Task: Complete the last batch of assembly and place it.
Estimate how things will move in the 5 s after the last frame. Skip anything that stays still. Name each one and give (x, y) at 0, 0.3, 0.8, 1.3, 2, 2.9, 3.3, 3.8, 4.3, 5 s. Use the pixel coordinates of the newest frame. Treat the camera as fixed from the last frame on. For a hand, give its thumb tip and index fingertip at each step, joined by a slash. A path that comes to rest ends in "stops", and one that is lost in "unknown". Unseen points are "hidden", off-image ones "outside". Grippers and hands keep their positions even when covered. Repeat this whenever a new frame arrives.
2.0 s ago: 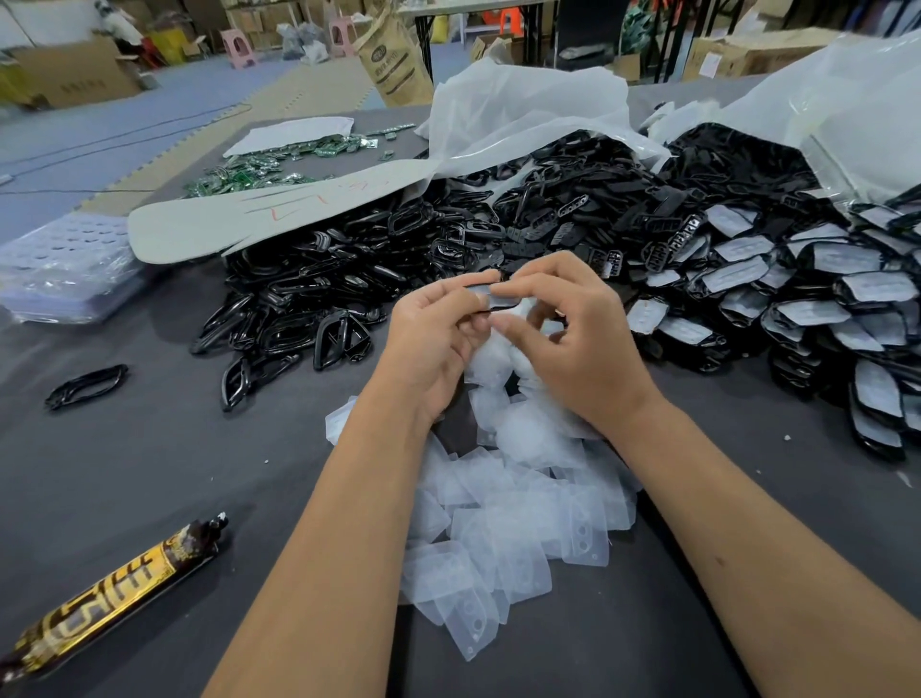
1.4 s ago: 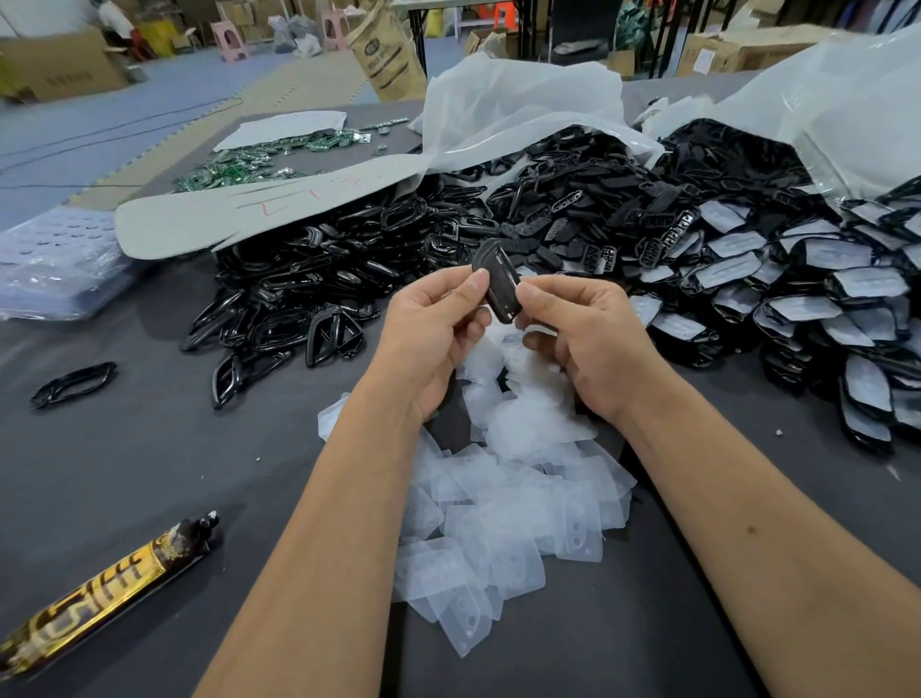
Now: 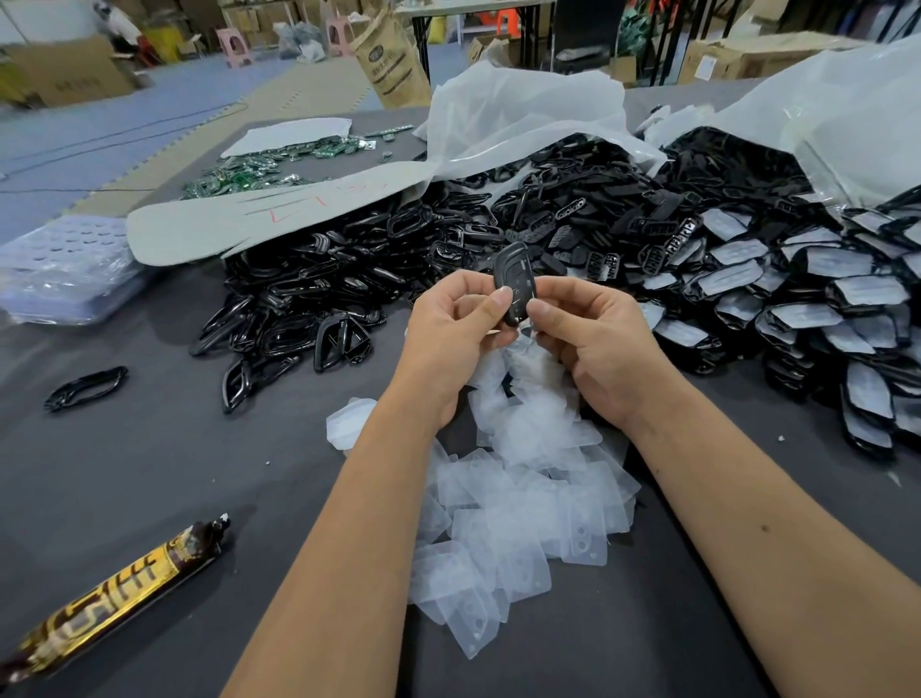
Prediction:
black key fob shell with translucent pad: (514, 282) (512, 285) (526, 296) (520, 302) (713, 236) hidden hidden hidden hidden hidden
flat black button panel: hidden hidden hidden hidden hidden hidden hidden (470, 304) (506, 304) (536, 285)
glossy black key fob frame: hidden hidden hidden hidden hidden hidden hidden hidden (328, 253) (497, 296)
left hand: (504, 295)/(506, 301) (504, 300)/(505, 305) (512, 307)/(513, 311) (509, 320)/(515, 308) (691, 271)/(702, 224) (536, 278)/(547, 252) (537, 267)/(547, 252) (360, 309)/(339, 294) (331, 299)/(342, 276) (468, 312)/(472, 298)
right hand: (526, 311)/(522, 291) (525, 317)/(529, 277) (542, 306)/(537, 274) (535, 315)/(532, 282) (755, 249)/(727, 226) (622, 253)/(592, 235) (623, 241)/(612, 234) (467, 312)/(472, 299) (514, 303)/(516, 303) (549, 295)/(530, 271)

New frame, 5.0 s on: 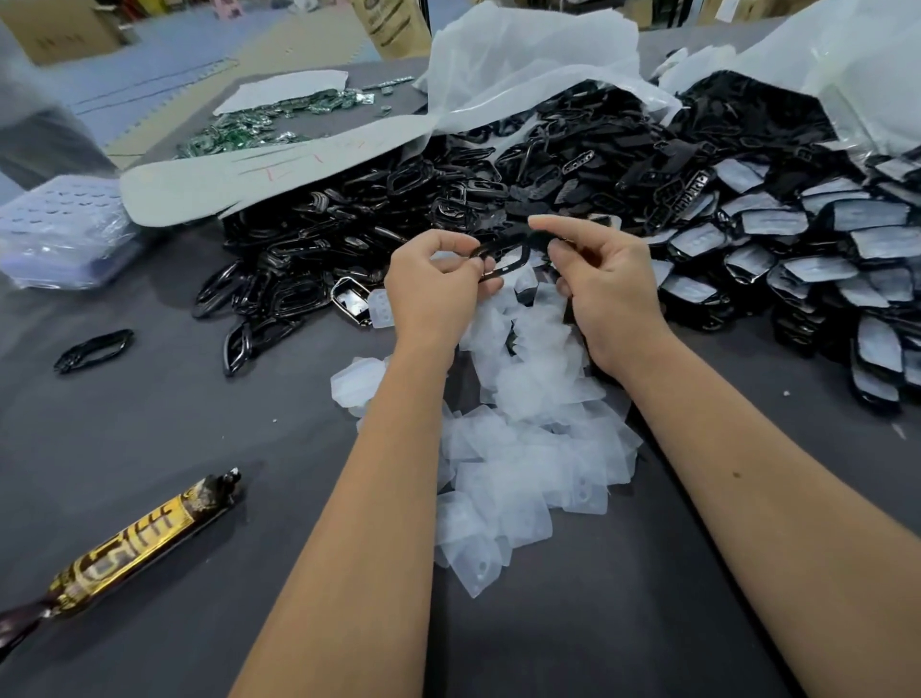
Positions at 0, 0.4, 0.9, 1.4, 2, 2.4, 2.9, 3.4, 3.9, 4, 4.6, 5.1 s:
flat black button panel: (541, 240) (514, 264) (522, 258) (523, 254) (528, 255) (499, 242) (487, 247) (486, 247) (483, 238) (483, 225) (513, 261) (514, 247)
glossy black key fob frame: (501, 253) (506, 267) (519, 262) (522, 257) (526, 258) (498, 243) (486, 248) (484, 249) (481, 239) (482, 226) (511, 262) (512, 248)
translucent silicone pad: hidden hidden hidden hidden hidden hidden hidden hidden hidden hidden (545, 306) (560, 244)
left hand: (471, 270)/(475, 256) (480, 274)/(497, 252) (506, 273)/(502, 255) (507, 272)/(500, 256) (516, 268)/(505, 264) (485, 257)/(476, 250) (476, 262)/(469, 249) (476, 262)/(468, 248) (471, 254)/(463, 241) (472, 243)/(462, 231) (501, 274)/(500, 264) (495, 266)/(495, 256)
right hand: (554, 251)/(535, 226) (524, 261)/(531, 259) (523, 260)/(552, 255) (527, 260)/(539, 259) (534, 259)/(546, 255) (523, 264)/(547, 262) (526, 308)/(544, 303) (531, 319)/(546, 299) (529, 272)/(530, 278) (514, 308)/(526, 297) (534, 282)/(543, 292) (565, 236)/(571, 231)

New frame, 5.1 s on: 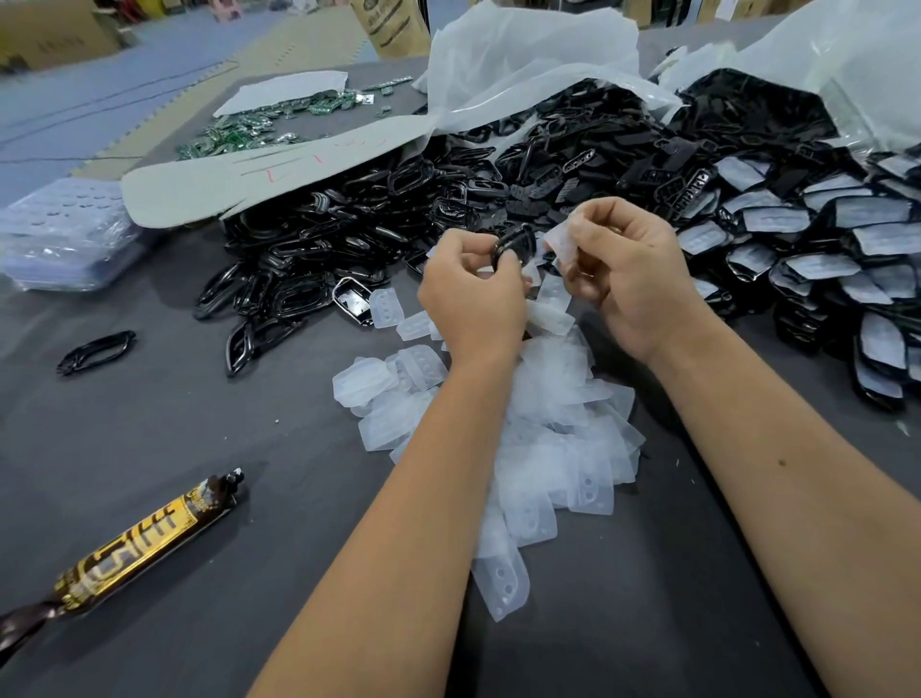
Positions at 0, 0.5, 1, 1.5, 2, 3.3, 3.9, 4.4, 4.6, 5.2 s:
flat black button panel: (515, 246) (494, 255) (509, 258) (520, 247) (522, 252) hidden hidden hidden hidden hidden
glossy black key fob frame: (514, 248) (494, 256) (507, 259) (519, 248) (520, 253) (525, 263) stops
translucent silicone pad: (561, 243) (528, 259) (534, 243) (563, 239) (577, 225) (527, 263) stops
left hand: (497, 265)/(497, 256) (484, 274)/(486, 248) (496, 276)/(501, 252) (500, 268)/(514, 237) (500, 265)/(512, 240) (512, 269)/(523, 245) (516, 269)/(527, 245) (511, 265)/(521, 244) (519, 271)/(522, 248) (524, 274)/(527, 250)
right hand: (567, 235)/(573, 230) (542, 243)/(529, 248) (549, 242)/(550, 216) (574, 236)/(565, 241) (587, 229)/(589, 213) (540, 239)/(555, 251) (535, 261)/(547, 258) (550, 248)/(546, 250) (548, 250)/(546, 252) (546, 259)/(543, 259)

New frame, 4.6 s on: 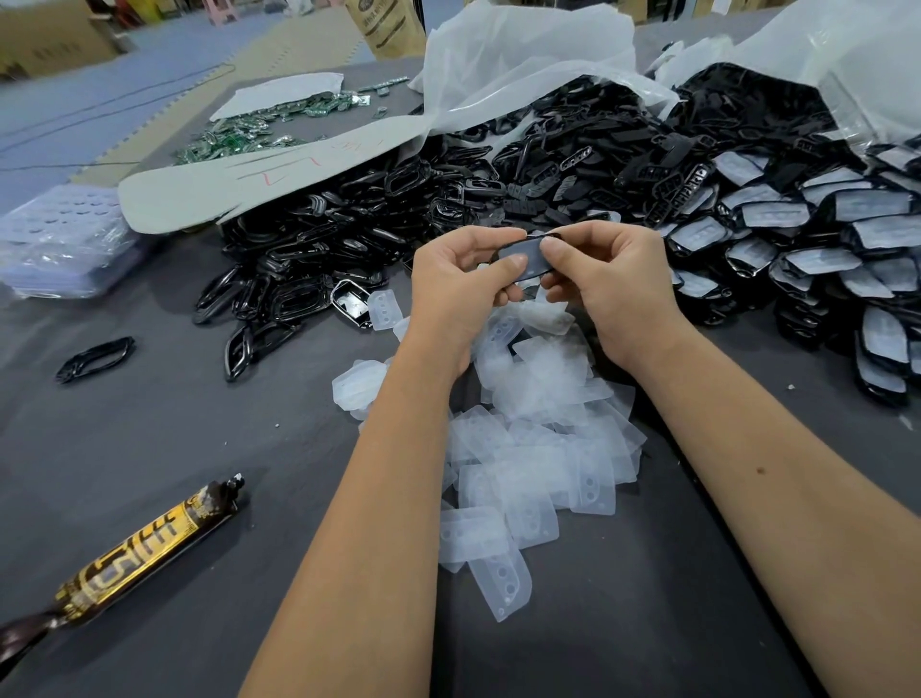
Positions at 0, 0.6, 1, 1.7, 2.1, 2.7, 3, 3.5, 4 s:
flat black button panel: hidden hidden hidden (520, 236) (515, 239) (526, 256) (534, 256) (624, 235) hidden
glossy black key fob frame: (527, 258) (529, 262) (523, 257) (519, 235) (514, 239) (524, 256) (534, 256) (624, 235) (808, 215)
left hand: (517, 270)/(520, 247) (522, 273)/(525, 249) (513, 275)/(517, 248) (502, 242)/(507, 238) (494, 241)/(507, 239) (508, 252)/(514, 250) (515, 253)/(522, 257) (598, 237)/(599, 237) (743, 228)/(807, 187)
right hand: (546, 249)/(544, 251) (544, 258)/(541, 258) (538, 248)/(543, 237) (534, 244)/(523, 256) (532, 268)/(527, 240) (544, 271)/(537, 235) (553, 274)/(544, 235) (644, 255)/(636, 216) (864, 233)/(810, 227)

